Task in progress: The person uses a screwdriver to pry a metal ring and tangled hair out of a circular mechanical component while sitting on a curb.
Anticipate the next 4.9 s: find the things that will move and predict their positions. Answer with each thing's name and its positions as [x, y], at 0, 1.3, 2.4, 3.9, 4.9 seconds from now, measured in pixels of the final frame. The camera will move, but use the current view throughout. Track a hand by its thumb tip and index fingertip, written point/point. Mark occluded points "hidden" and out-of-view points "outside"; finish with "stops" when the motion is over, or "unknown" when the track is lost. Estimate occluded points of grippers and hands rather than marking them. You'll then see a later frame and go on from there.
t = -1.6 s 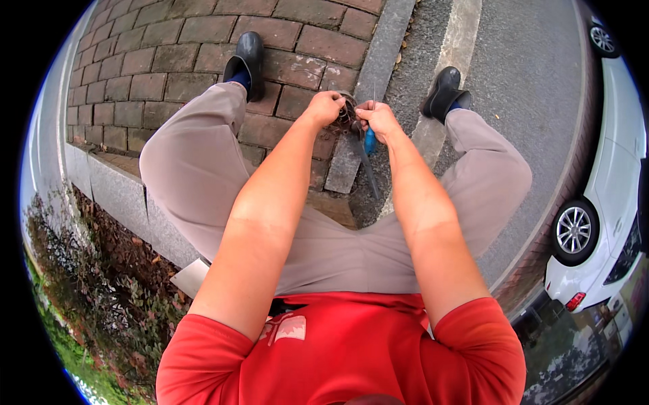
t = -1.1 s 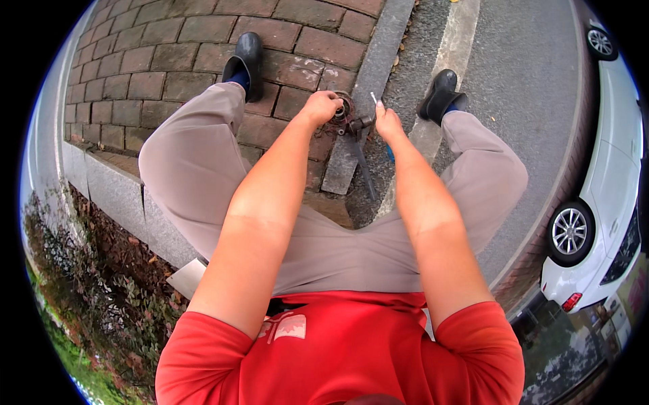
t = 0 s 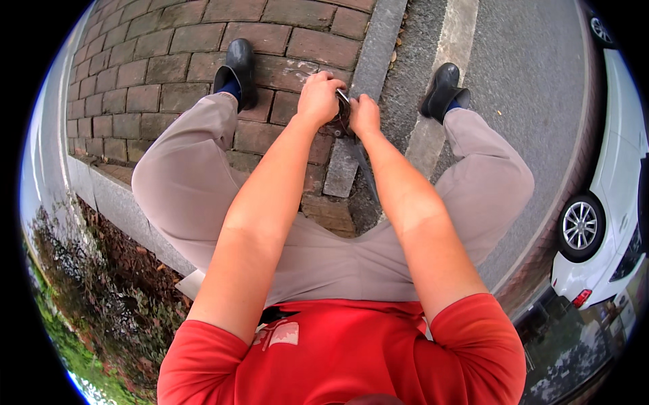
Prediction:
blue-handled screwdriver: [346, 100] [351, 102] [363, 129] [369, 129] [385, 150]
left hand: [334, 96]/[340, 87] [339, 95]/[341, 93] [323, 116]/[330, 97] [345, 133]/[325, 96] [336, 123]/[322, 98]
right hand: [353, 100]/[358, 103] [350, 104]/[355, 100] [352, 107]/[353, 118] [361, 113]/[362, 125] [388, 110]/[380, 128]

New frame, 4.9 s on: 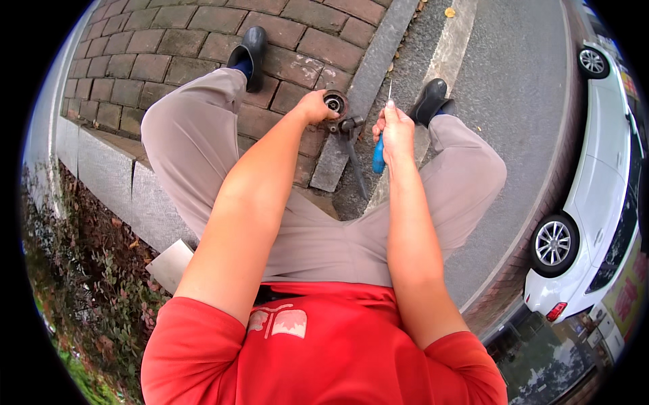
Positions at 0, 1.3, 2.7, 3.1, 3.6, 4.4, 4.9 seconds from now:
blue-handled screwdriver: [383, 134] [356, 114] [345, 105] [342, 93] [341, 103] [346, 98] [345, 91]
left hand: [336, 115]/[325, 92] [327, 96]/[323, 98] [327, 112]/[336, 111] [329, 101]/[322, 103] [330, 97]/[326, 103] [309, 103]/[307, 105] [318, 87]/[320, 84]
right hand: [390, 99]/[381, 114] [352, 110]/[355, 117] [349, 97]/[353, 110] [340, 91]/[342, 95] [345, 105]/[339, 103] [342, 98]/[342, 93] [344, 85]/[345, 98]

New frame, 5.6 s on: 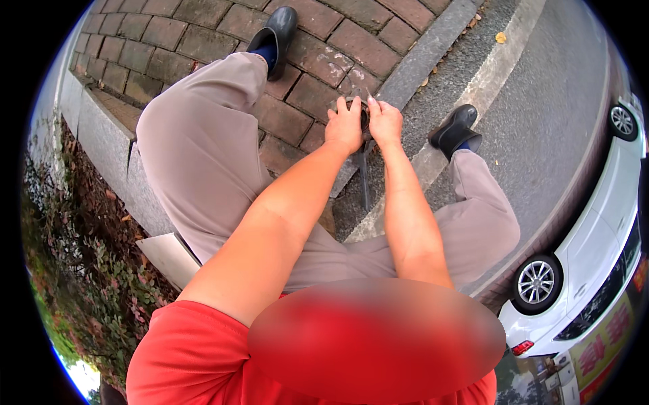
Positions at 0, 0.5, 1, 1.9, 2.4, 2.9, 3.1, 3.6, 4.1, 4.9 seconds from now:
blue-handled screwdriver: [371, 101] [379, 113] [379, 116] [392, 117] [386, 123] [373, 136] [381, 129] [378, 124] [414, 119] [410, 163]
round metal motor part: [360, 117] [361, 113] [360, 123] [364, 110] [360, 112] [361, 110] [359, 107] [352, 105] [356, 100] [353, 105]
tangled copper wire: hidden hidden hidden [364, 126] [359, 127] [356, 131] [348, 141] [351, 161] [382, 135] [387, 136]
left hand: [361, 133]/[357, 99] [363, 134]/[359, 97] [356, 137]/[357, 106] [351, 118]/[355, 89] [344, 131]/[361, 92] [348, 125]/[360, 89] [348, 130]/[352, 90] [343, 124]/[348, 95] [361, 124]/[348, 117] [358, 111]/[353, 109]
right hand: [371, 99]/[372, 107] [378, 108]/[381, 111] [377, 115]/[380, 126] [388, 116]/[391, 127] [384, 124]/[387, 133] [371, 140]/[374, 148] [376, 136]/[378, 144] [378, 127]/[380, 133] [408, 120]/[410, 123] [414, 171]/[415, 173]

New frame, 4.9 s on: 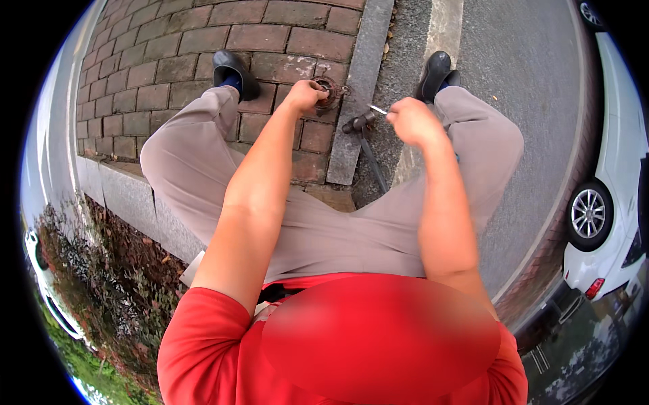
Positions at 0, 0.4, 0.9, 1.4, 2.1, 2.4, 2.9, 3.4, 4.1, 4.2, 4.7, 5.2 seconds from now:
blue-handled screwdriver: [383, 112] [334, 116] [334, 116] [332, 110] [347, 102] [348, 103] [363, 111] [362, 119] [357, 120] [363, 119] [378, 161] [398, 135]
tangled copper wire: [339, 92] [335, 100] [309, 80] [309, 80] [309, 80] [309, 80] [309, 80] [309, 80] [300, 80] [300, 85] [303, 104] [332, 95]
left hand: [329, 95]/[325, 95] [334, 89]/[335, 84] [301, 100]/[302, 95] [313, 106]/[310, 85] [334, 116]/[312, 82] [335, 114]/[314, 82] [337, 113]/[315, 82] [337, 112]/[319, 83] [334, 114]/[318, 83] [335, 118]/[316, 85] [334, 112]/[311, 84] [331, 118]/[308, 84]
right hand: [389, 117]/[394, 120] [345, 127]/[344, 127] [335, 120]/[341, 124] [329, 112]/[340, 119] [342, 104]/[352, 109] [349, 107]/[353, 107] [339, 101]/[351, 106] [344, 96]/[348, 114] [347, 82]/[346, 106] [348, 82]/[349, 106] [382, 110]/[373, 143] [367, 85]/[376, 119]

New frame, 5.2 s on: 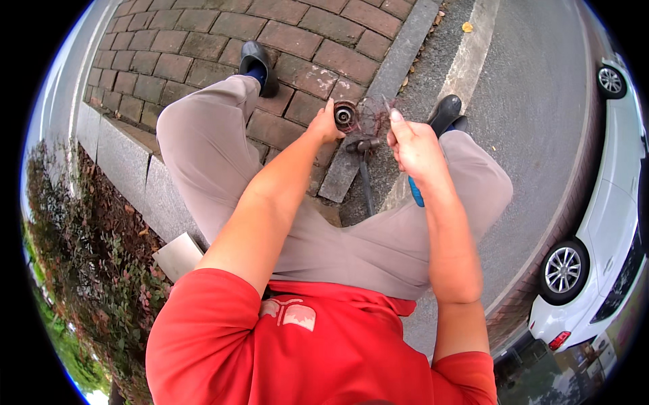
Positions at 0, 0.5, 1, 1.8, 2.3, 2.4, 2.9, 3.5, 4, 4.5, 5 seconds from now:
blue-handled screwdriver: [408, 165] [404, 137] [389, 121] [354, 127] [366, 146] [368, 128] [364, 141] [367, 141] [371, 138] [384, 140] [366, 121]
tangled copper wire: [373, 116] [367, 106] [367, 92] [322, 107] [309, 167] [307, 171] [318, 139] [315, 150] [349, 147] [364, 164] [363, 160]
left hand: [342, 135]/[329, 97] [362, 111]/[347, 101] [368, 65]/[366, 78] [313, 95]/[312, 73] [327, 144]/[345, 115] [325, 144]/[342, 122] [324, 169]/[335, 161] [326, 107]/[336, 90] [342, 128]/[342, 96] [351, 135]/[340, 99] [343, 130]/[339, 100]
right hand: [392, 114]/[391, 147] [387, 108]/[384, 124] [389, 127]/[396, 129] [351, 129]/[353, 122] [353, 138]/[352, 124] [364, 132]/[368, 124] [350, 114]/[361, 120] [359, 119]/[358, 124] [363, 113]/[365, 116] [366, 118]/[368, 124] [372, 90]/[364, 93]

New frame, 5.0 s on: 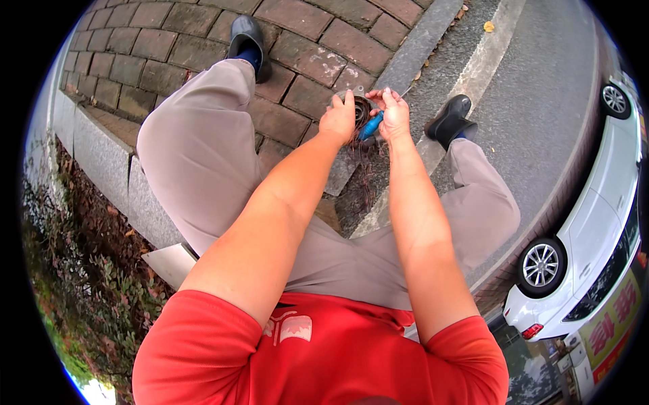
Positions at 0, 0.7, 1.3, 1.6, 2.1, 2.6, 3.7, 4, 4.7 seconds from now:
blue-handled screwdriver: [375, 122] [387, 114] [411, 120] [411, 127] [378, 99] [376, 121] [380, 102] [392, 106] [414, 130]
right hand: [386, 88]/[377, 90] [389, 120]/[389, 117] [388, 112]/[386, 113] [391, 120]/[390, 118] [376, 103]/[377, 91] [380, 97]/[366, 91] [380, 102]/[382, 99] [393, 106]/[397, 105] [387, 112]/[391, 112]

